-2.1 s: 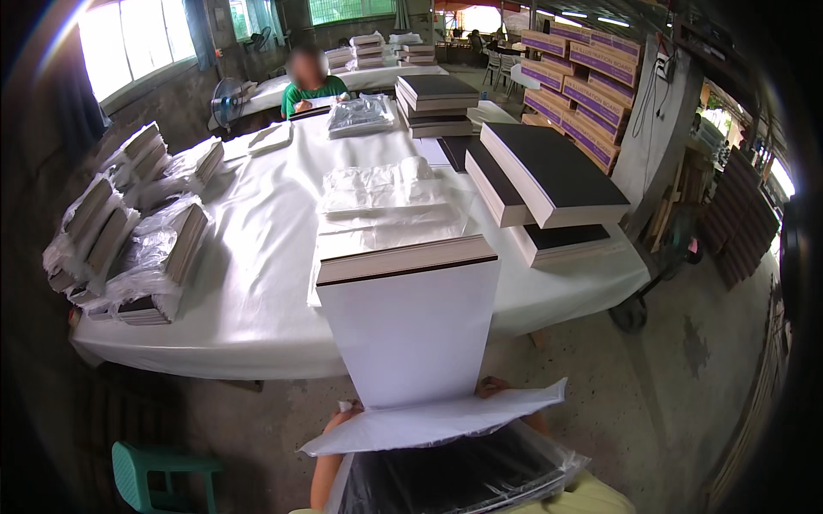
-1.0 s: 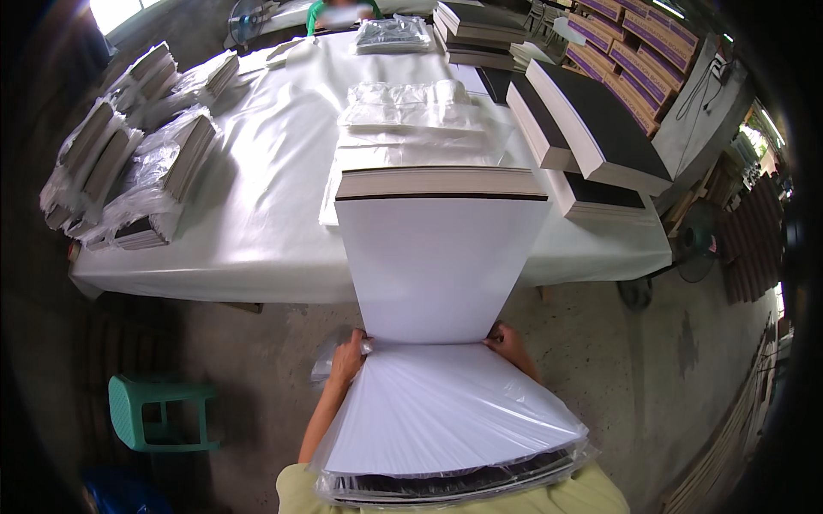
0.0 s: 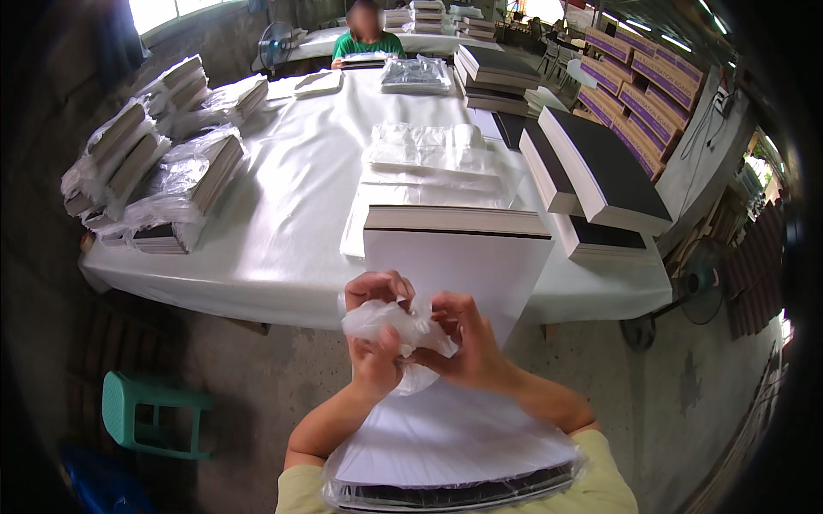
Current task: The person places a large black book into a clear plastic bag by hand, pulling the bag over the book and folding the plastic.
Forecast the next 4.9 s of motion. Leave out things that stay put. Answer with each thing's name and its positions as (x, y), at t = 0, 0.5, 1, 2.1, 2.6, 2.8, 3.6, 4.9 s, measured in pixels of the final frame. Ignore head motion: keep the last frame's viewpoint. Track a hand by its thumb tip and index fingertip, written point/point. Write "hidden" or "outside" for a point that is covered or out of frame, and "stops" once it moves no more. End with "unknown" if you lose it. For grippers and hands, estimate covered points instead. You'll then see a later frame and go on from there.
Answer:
bunch of clear plastic bags: (399, 334) (423, 339) (433, 334) (429, 343) (407, 335) (410, 342) (312, 362) (367, 386)
clear plastic bag: hidden hidden hidden hidden (437, 352) (444, 348) (454, 343) (496, 341)
left hand: (396, 322)/(384, 276) (393, 298)/(406, 303) (431, 317)/(438, 307) (461, 336)/(458, 304) (421, 313)/(421, 309) (424, 315)/(426, 316) (333, 357)/(357, 366) (377, 414)/(395, 406)
right hand: (410, 355)/(433, 306) (450, 311)/(458, 310) (454, 318)/(467, 302) (463, 315)/(463, 312) (459, 320)/(486, 324) (463, 320)/(476, 309) (567, 257)/(554, 267) (554, 331)/(540, 303)

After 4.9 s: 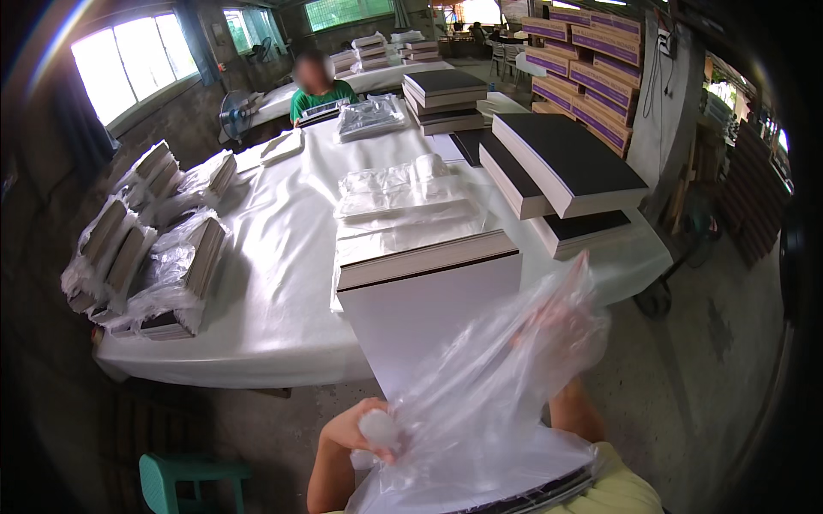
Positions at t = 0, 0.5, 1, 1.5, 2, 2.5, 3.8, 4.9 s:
bunch of clear plastic bags: (377, 430) (344, 415) (360, 338) (333, 350) (368, 405) (331, 391) (382, 387) (374, 407)
black and white board: (435, 328) (435, 328) (437, 336) (420, 367) (477, 402) (479, 431) (475, 446) (471, 481)
clear plastic bag: (489, 366) (435, 380) (444, 328) (432, 356) (482, 396) (468, 435) (479, 450) (470, 485)
left hand: (390, 455)/(408, 444) (339, 437)/(352, 394) (344, 347)/(343, 303) (339, 348)/(346, 327) (389, 403)/(392, 391) (351, 389)/(355, 385) (392, 390)/(380, 379) (378, 408)/(399, 385)
right hand: (545, 343)/(524, 320) (519, 358)/(509, 317) (529, 281)/(529, 255) (551, 298)/(560, 282) (553, 353)/(533, 355) (545, 379)/(538, 364) (519, 392)/(517, 388) (479, 474)/(464, 455)

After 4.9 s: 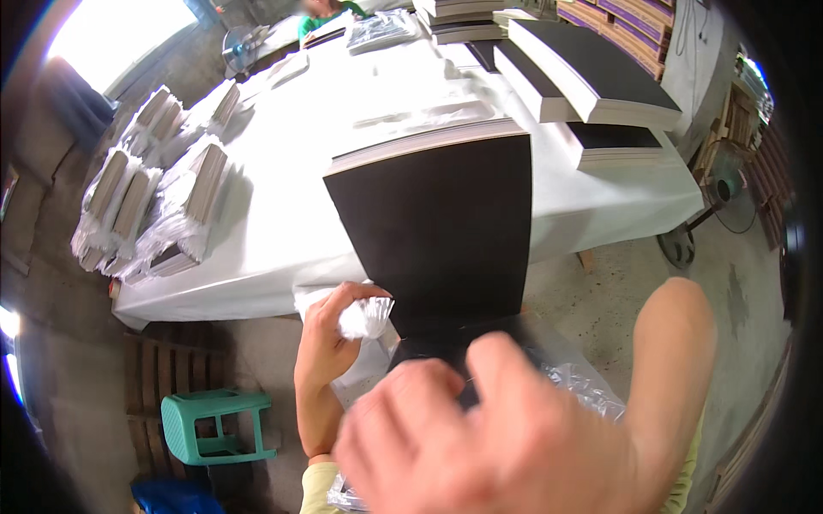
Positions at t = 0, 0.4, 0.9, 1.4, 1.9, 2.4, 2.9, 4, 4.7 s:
bunch of clear plastic bags: (354, 324) (316, 278) (422, 288) (432, 281) (418, 291) (281, 333) (402, 288) (349, 336) (389, 356)
clear plastic bag: hidden hidden hidden hidden (437, 256) (401, 281) (442, 300) (433, 311) (507, 300)
left hand: (360, 325)/(381, 296) (356, 257)/(359, 222) (420, 270)/(421, 253) (431, 257)/(440, 248) (397, 255)/(409, 237) (241, 302)/(229, 306) (455, 264)/(448, 252) (304, 399)/(372, 293) (398, 381)/(412, 364)
right hand: (453, 416)/(429, 388) (373, 357)/(358, 326) (447, 253)/(450, 240) (438, 225)/(439, 209) (441, 222)/(443, 190) (489, 219)/(495, 213) (461, 244)/(470, 244) (533, 225)/(495, 241) (589, 241)/(545, 230)

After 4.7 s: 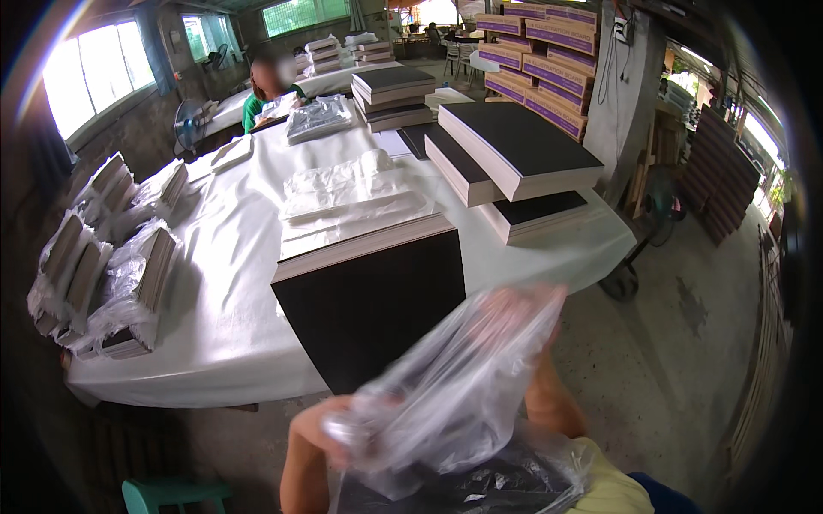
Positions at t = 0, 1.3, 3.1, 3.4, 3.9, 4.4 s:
bunch of clear plastic bags: (354, 439) (310, 371) (293, 418) (321, 421) (342, 414) (343, 407)
black and white board: (379, 315) (385, 332) (409, 395) (424, 405) (452, 455) (454, 455)
clear plastic bag: (457, 379) (380, 296) (407, 395) (423, 405) (452, 458) (454, 458)
left hand: (365, 461)/(376, 445) (291, 330)/(283, 283) (317, 407)/(321, 401) (340, 421)/(342, 403) (351, 413)/(350, 410) (350, 406)/(347, 403)
right hand: (528, 315)/(486, 312) (471, 257)/(455, 219) (539, 370)/(523, 341) (505, 377)/(491, 357) (470, 387)/(473, 377) (463, 391)/(466, 373)

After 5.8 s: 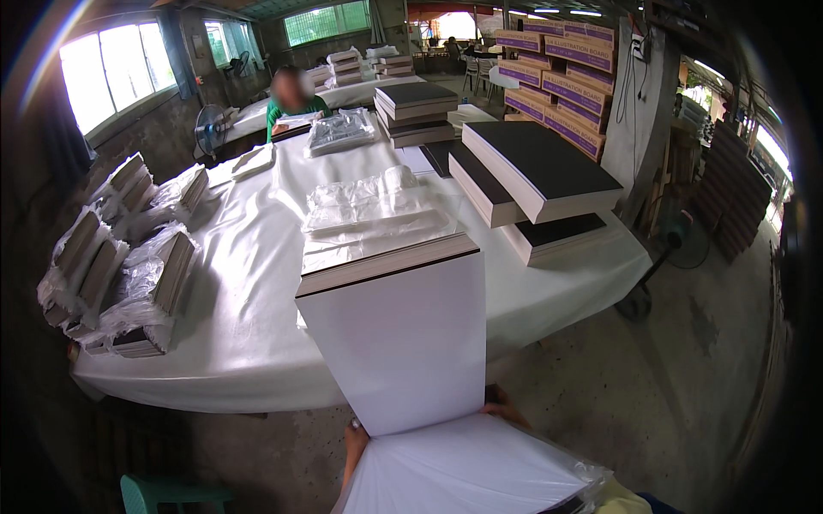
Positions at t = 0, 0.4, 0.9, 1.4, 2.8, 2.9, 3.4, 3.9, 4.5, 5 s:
bunch of clear plastic bags: (355, 424) (351, 424) (352, 423) (352, 424) (354, 425) (354, 424) (349, 424) (323, 433) (397, 390) (398, 386)
left hand: (361, 422)/(363, 421) (359, 420)/(360, 420) (361, 420)/(361, 419) (360, 421)/(359, 420) (360, 424)/(359, 421) (360, 424)/(360, 421) (356, 425)/(351, 421) (327, 400)/(343, 398) (394, 365)/(387, 339) (388, 353)/(385, 346)
right hand: (479, 410)/(482, 393) (478, 410)/(480, 390) (480, 412)/(478, 388) (481, 413)/(479, 390) (484, 412)/(478, 392) (484, 412)/(477, 393) (483, 411)/(477, 391) (514, 342)/(506, 324) (394, 363)/(394, 352) (402, 345)/(403, 335)

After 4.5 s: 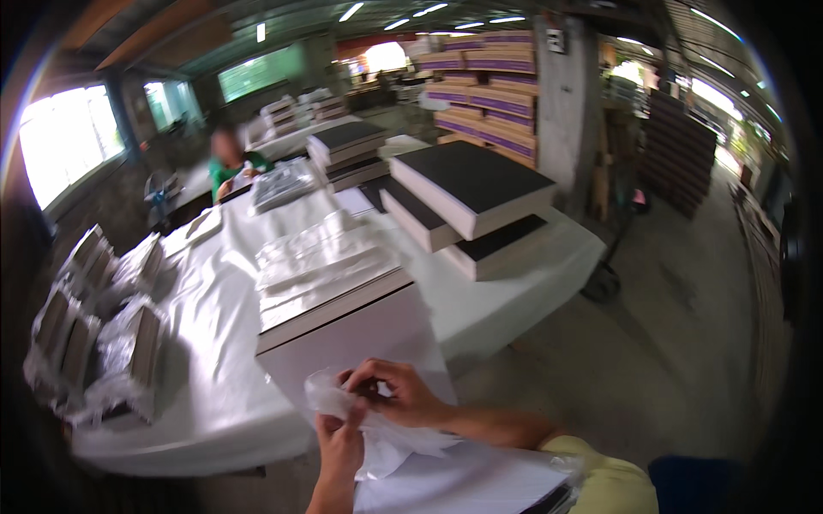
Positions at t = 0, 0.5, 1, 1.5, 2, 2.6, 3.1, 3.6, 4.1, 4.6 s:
bunch of clear plastic bags: (366, 421) (368, 418) (362, 407) (362, 399) (367, 410) (373, 417) (376, 426) (371, 413) (368, 403) (329, 410)
left hand: (357, 399)/(348, 376) (351, 389)/(348, 383) (320, 370)/(328, 364) (338, 365)/(333, 360) (333, 382)/(336, 376) (336, 389)/(343, 383) (337, 393)/(345, 382) (300, 395)/(350, 372) (359, 385)/(351, 373) (289, 405)/(288, 374)
right hand: (358, 396)/(354, 386) (362, 379)/(361, 370) (347, 362)/(340, 349) (347, 356)/(350, 349) (358, 369)/(358, 355) (366, 376)/(355, 363) (358, 397)/(348, 381) (488, 308)/(508, 262) (366, 378)/(368, 341) (370, 403)/(359, 380)

